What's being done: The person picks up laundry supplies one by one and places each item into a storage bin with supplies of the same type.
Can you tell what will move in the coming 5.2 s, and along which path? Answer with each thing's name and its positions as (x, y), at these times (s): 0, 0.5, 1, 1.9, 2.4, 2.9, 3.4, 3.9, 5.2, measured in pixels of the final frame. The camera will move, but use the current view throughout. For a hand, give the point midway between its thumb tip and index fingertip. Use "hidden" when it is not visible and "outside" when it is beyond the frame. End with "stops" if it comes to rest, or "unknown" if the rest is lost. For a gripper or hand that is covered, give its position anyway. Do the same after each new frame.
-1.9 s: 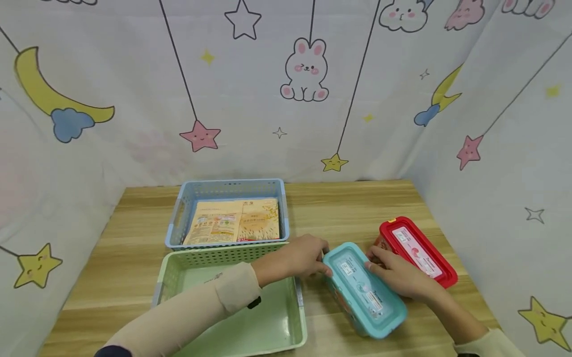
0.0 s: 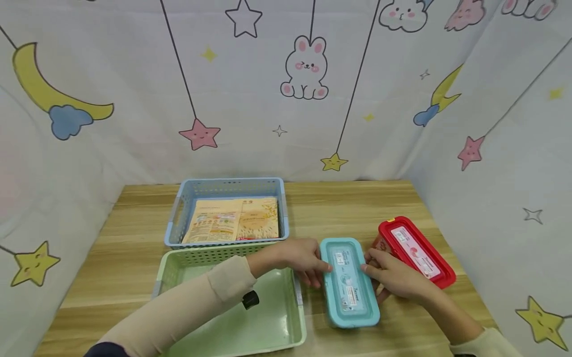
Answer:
teal laundry pod box: (349, 283) (349, 282) (348, 278) (342, 250) (333, 243) (315, 239) (300, 243) (279, 251) (249, 285)
left hand: (323, 273) (325, 277) (325, 264) (316, 235) (308, 226) (293, 218) (276, 226) (255, 234) (227, 272)
right hand: (352, 265) (352, 266) (353, 265) (348, 236) (340, 226) (323, 224) (308, 228) (291, 236) (261, 268)

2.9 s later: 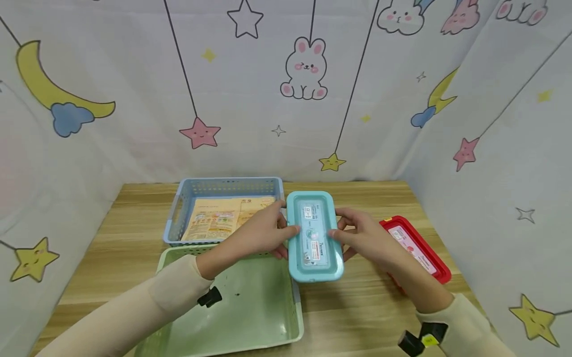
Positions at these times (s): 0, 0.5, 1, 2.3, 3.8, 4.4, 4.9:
teal laundry pod box: (314, 237) (299, 240) (278, 248) (248, 281) (250, 284) (251, 280) (248, 274)
left hand: (292, 216) (275, 224) (254, 231) (227, 269) (236, 267) stops
right hand: (321, 222) (306, 226) (289, 234) (260, 266) (251, 255) (258, 271) (258, 278)

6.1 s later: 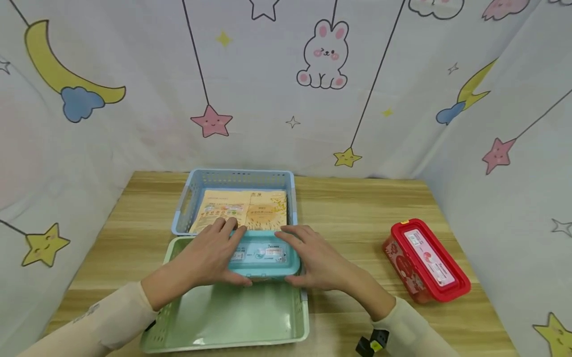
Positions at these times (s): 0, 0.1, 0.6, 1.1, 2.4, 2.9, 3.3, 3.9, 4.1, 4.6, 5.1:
left hand: (243, 254) (244, 254) (246, 255) (261, 246) (320, 212) (332, 202) (357, 209) (379, 223) (389, 230) (397, 233) (398, 234)
right hand: (275, 254) (275, 254) (276, 256) (279, 252) (337, 220) (364, 211) (385, 215) (410, 228) (416, 229) (435, 241) (440, 256)

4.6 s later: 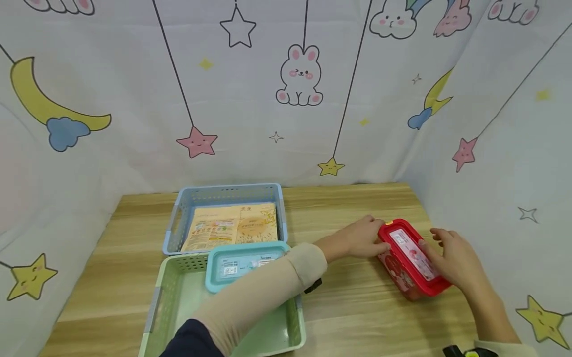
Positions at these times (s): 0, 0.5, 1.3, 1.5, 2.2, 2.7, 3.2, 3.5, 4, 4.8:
red laundry pod box: (413, 260) (412, 259) (411, 259) (411, 259) (395, 243) (377, 233) (367, 225) (357, 220) (341, 219) (318, 218)
left hand: (381, 234) (382, 234) (375, 229) (374, 230) (362, 216) (346, 207) (335, 202) (326, 199) (309, 197) (287, 198)
right hand: (417, 238) (423, 252) (423, 258) (424, 256) (408, 238) (391, 227) (382, 216) (374, 209) (357, 205) (343, 205)

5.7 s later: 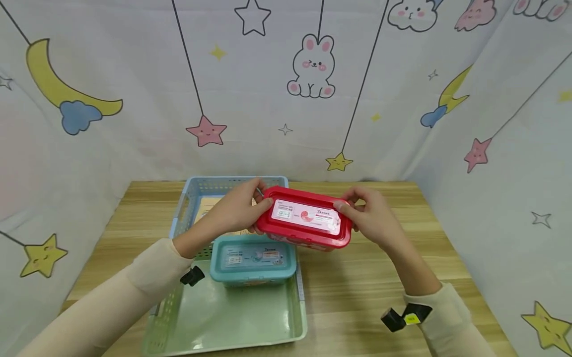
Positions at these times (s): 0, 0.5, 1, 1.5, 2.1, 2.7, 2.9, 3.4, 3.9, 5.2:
red laundry pod box: (304, 219) (294, 227) (286, 235) (278, 253) (271, 270) (264, 287) (261, 290) (255, 295) (254, 298) (252, 307)
left hand: (267, 201) (257, 204) (250, 213) (246, 233) (240, 250) (233, 266) (227, 267) (223, 272) (223, 277) (214, 287)
right hand: (331, 205) (322, 210) (314, 217) (305, 231) (299, 248) (292, 261) (289, 263) (283, 271) (282, 272) (284, 279)

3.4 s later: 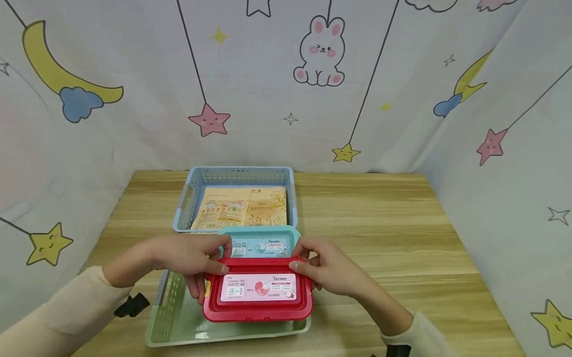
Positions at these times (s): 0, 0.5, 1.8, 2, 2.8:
red laundry pod box: (258, 290) (257, 292) (255, 300) stops
left hand: (226, 266) (226, 271) (218, 280) stops

